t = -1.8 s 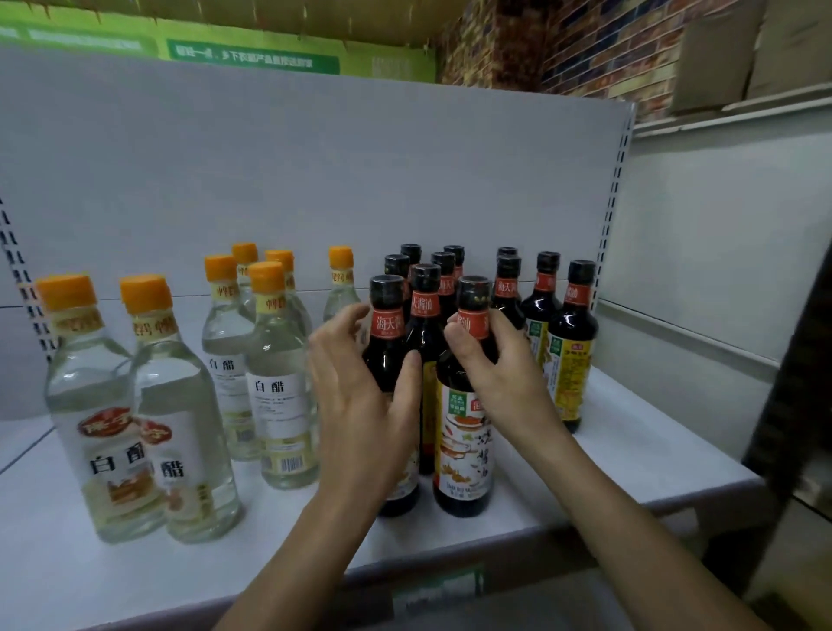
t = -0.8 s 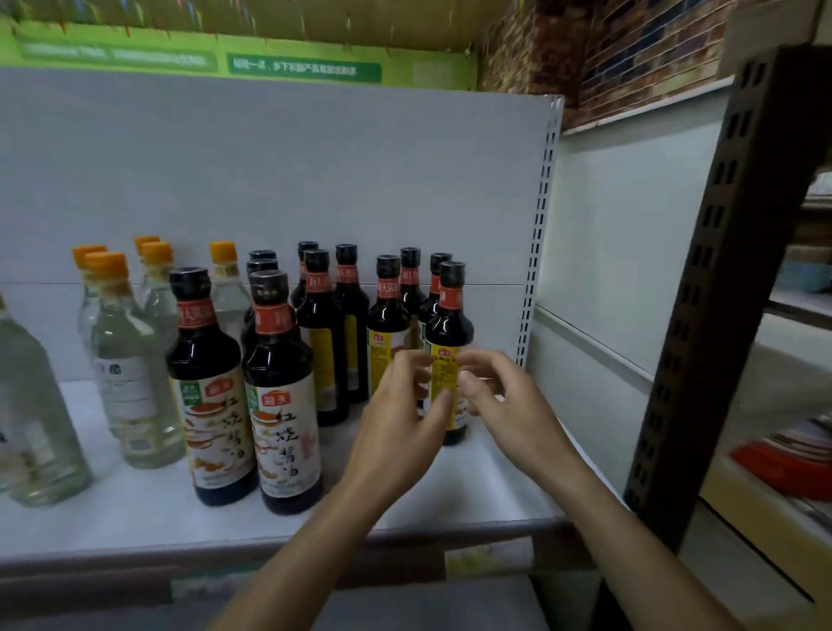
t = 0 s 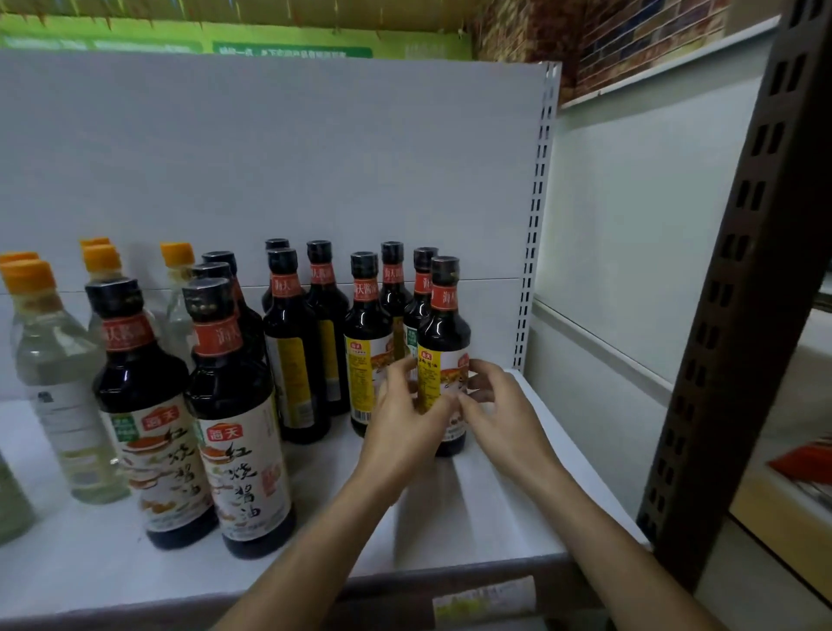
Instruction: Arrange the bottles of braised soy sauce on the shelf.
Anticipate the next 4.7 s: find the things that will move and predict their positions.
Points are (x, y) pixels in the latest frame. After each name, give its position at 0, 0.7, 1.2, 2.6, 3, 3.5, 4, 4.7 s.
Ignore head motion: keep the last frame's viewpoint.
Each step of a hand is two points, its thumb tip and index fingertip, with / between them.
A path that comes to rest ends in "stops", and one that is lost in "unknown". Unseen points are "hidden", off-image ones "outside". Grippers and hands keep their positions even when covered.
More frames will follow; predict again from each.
soy sauce bottle with yellow and white label: (442, 358) (490, 329) (488, 312) (494, 311) (488, 306) stops
soy sauce bottle with yellow and white label: (419, 323) (419, 323) (419, 323) (419, 323) (429, 335) (446, 339) (495, 337) (504, 330)
left hand: (459, 389)/(422, 353) (507, 364)/(486, 331) (500, 335)/(468, 314) (497, 374)/(482, 353) (447, 386)/(415, 362) (462, 384)/(435, 349) (510, 380)/(487, 344) (502, 363)/(488, 333)
right hand: (455, 388)/(461, 360) (486, 363)/(503, 337) (480, 345)/(497, 328) (478, 381)/(492, 371) (440, 387)/(436, 359) (446, 390)/(454, 367) (487, 386)/(496, 358) (496, 376)/(509, 352)

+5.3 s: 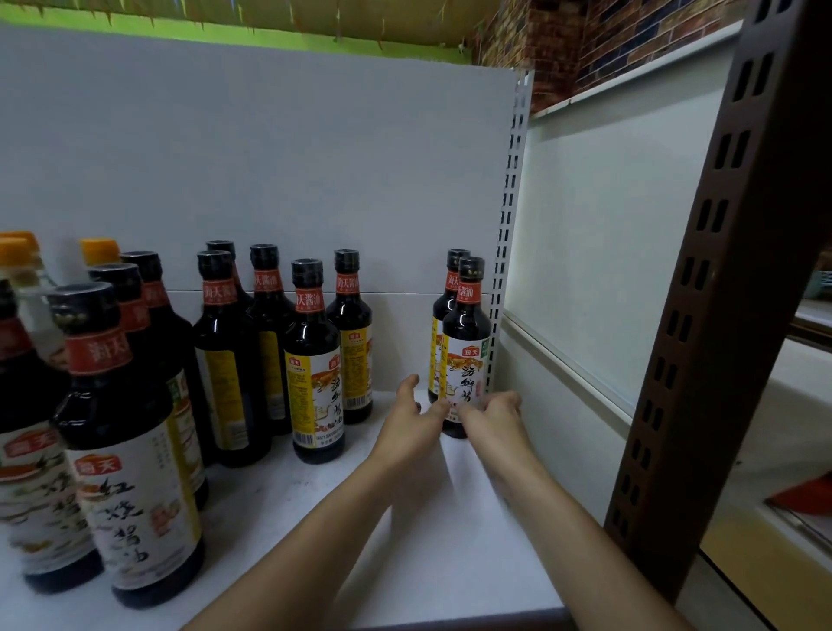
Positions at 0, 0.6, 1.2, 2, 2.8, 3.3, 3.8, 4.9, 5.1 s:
soy sauce bottle with yellow and white label: (313, 363) (313, 362) (317, 361) (315, 362) (316, 363) (315, 361) (317, 363) (399, 352) (398, 353)
soy sauce bottle with yellow and white label: (351, 338) (351, 338) (352, 338) (374, 340) (385, 336) (390, 333) (390, 332) (381, 316) (381, 316)
left hand: (443, 395)/(414, 369) (317, 406)/(286, 388) (335, 389)/(295, 375) (333, 392)/(291, 371) (334, 393)/(294, 376) (334, 393)/(295, 375) (334, 394)/(300, 373) (419, 395)/(389, 372) (417, 394)/(389, 370)
right hand: (443, 403)/(474, 407) (329, 411)/(340, 386) (345, 368)/(374, 350) (368, 376)/(386, 358) (369, 390)/(402, 366) (376, 387)/(408, 375) (374, 398)/(411, 382) (406, 438)/(408, 415) (408, 439)/(410, 414)

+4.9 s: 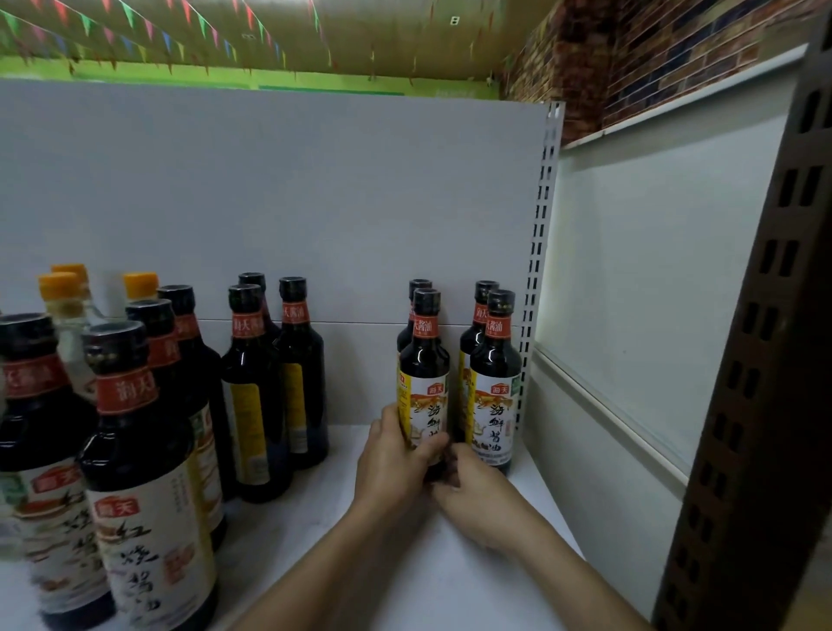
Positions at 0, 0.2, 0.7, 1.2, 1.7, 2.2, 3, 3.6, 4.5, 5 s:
braised soy sauce bottle with white label: (300, 373) (300, 373) (300, 373) (300, 373) (300, 373) (300, 373) (302, 366) (327, 363) (349, 360) (340, 358)
left hand: (444, 433)/(414, 407) (443, 432)/(413, 405) (445, 437)/(412, 401) (413, 437)/(376, 396) (346, 448)/(315, 410) (321, 426)/(291, 401) (316, 407)/(297, 395) (329, 395)/(305, 388) (326, 395)/(350, 389) (342, 388)/(347, 383)
right hand: (431, 480)/(433, 453) (433, 481)/(435, 453) (431, 485)/(434, 450) (423, 484)/(436, 463) (358, 465)/(362, 441) (323, 433)/(331, 404) (305, 398)/(314, 385) (339, 399)/(347, 387) (355, 429)/(377, 402) (353, 428)/(364, 380)

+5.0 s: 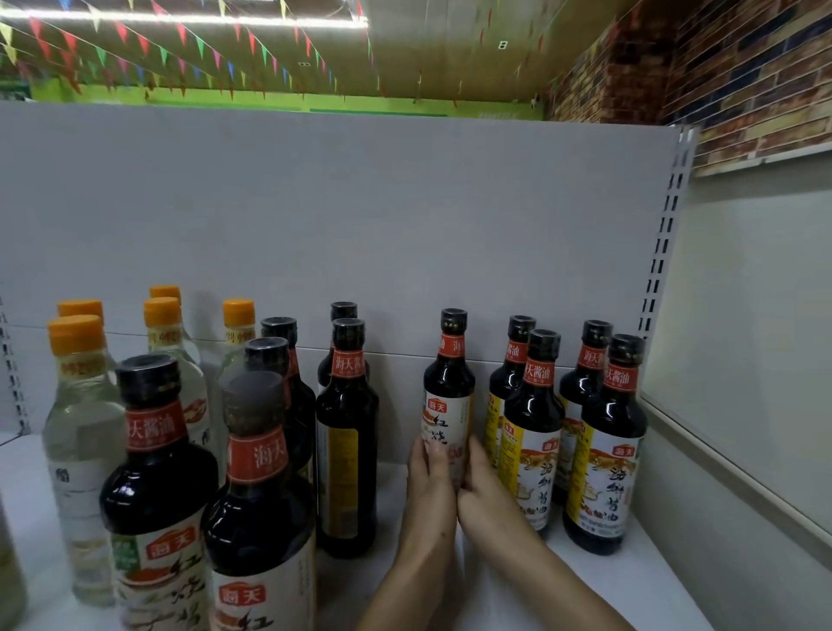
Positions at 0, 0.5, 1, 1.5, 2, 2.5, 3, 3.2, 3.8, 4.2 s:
braised soy sauce bottle with white label: (260, 533) (260, 533) (260, 533) (260, 533) (260, 533) (279, 543) (397, 528) (432, 503) (445, 443) (447, 435)
braised soy sauce bottle with white label: (447, 406) (447, 400) (446, 399) (434, 389) stops
left hand: (436, 434)/(433, 425) (449, 427)/(428, 424) (442, 434)/(427, 422) (450, 470)/(428, 433) outside/(333, 620) outside/(220, 622) (387, 609)/(360, 541) (426, 562)/(405, 496) (440, 482)/(425, 435) (443, 475)/(430, 429)
right hand: (441, 478)/(450, 422) (447, 453)/(450, 428) (453, 441)/(444, 429) (454, 499)/(451, 454) (372, 616)/(354, 555) outside/(298, 552) (399, 618)/(413, 547) (431, 571)/(443, 518) (444, 488)/(454, 446) (446, 479)/(457, 440)

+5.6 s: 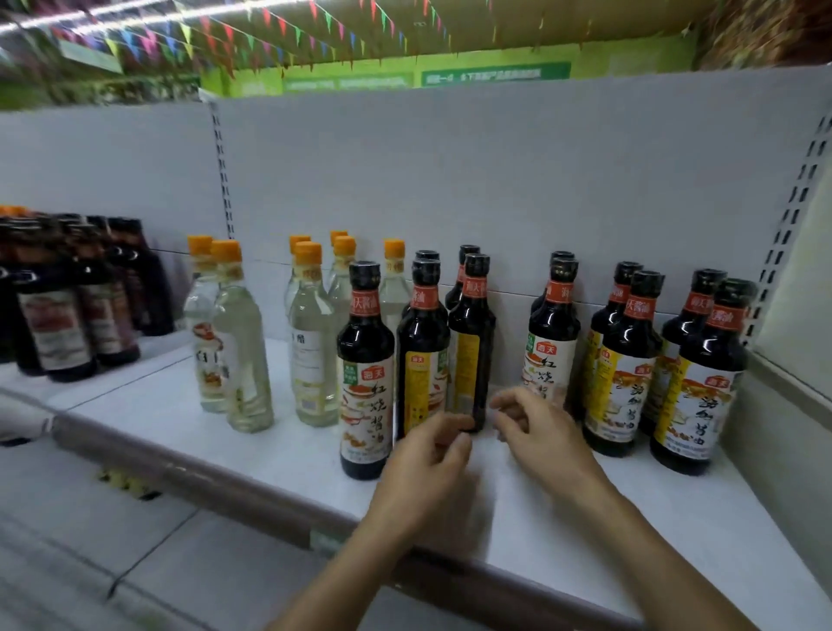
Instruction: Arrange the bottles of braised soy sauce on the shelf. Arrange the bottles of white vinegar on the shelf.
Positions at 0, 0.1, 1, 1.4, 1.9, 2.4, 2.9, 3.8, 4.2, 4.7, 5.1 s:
braised soy sauce bottle with white label: (365, 373) (365, 373) (370, 374) (416, 390) (507, 390) (542, 376) (550, 373) stops
left hand: (469, 432)/(478, 415) (437, 432)/(447, 434) (373, 421)/(354, 388) (410, 441)/(407, 400) (511, 437)/(491, 398) (549, 419)/(525, 378) (560, 415)/(540, 377) (556, 413)/(535, 387) (536, 420)/(520, 375) (405, 424)/(418, 397) (225, 413)/(235, 396)
right hand: (496, 412)/(487, 405) (475, 417)/(465, 407) (373, 443)/(385, 405) (400, 455)/(422, 415) (495, 456)/(505, 413) (528, 430)/(540, 394) (538, 427)/(550, 392) (545, 432)/(558, 397) (541, 432)/(569, 414) (417, 424)/(416, 405) (235, 424)/(235, 404)

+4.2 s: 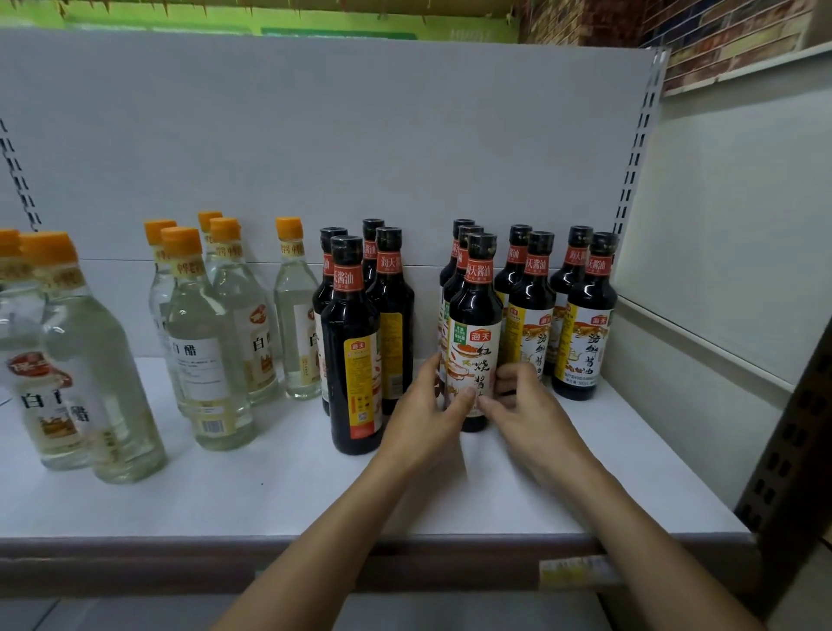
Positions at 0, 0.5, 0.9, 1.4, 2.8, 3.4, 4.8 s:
white vinegar bottle with orange cap: (31, 358) (31, 358) (31, 358) (28, 347) (49, 322) (101, 297) (29, 289)
left hand: (473, 384)/(448, 344) (349, 420)/(356, 389) (98, 468)/(110, 443) (28, 419)/outside (26, 366)/(45, 338) (89, 346)/(92, 329) (28, 349)/(48, 327)
right hand: (475, 394)/(495, 371) (360, 417)/(355, 398) (119, 477)/(113, 453) (37, 461)/(23, 436) (32, 386)/(74, 372) (89, 352)/(125, 343) (24, 382)/(75, 352)

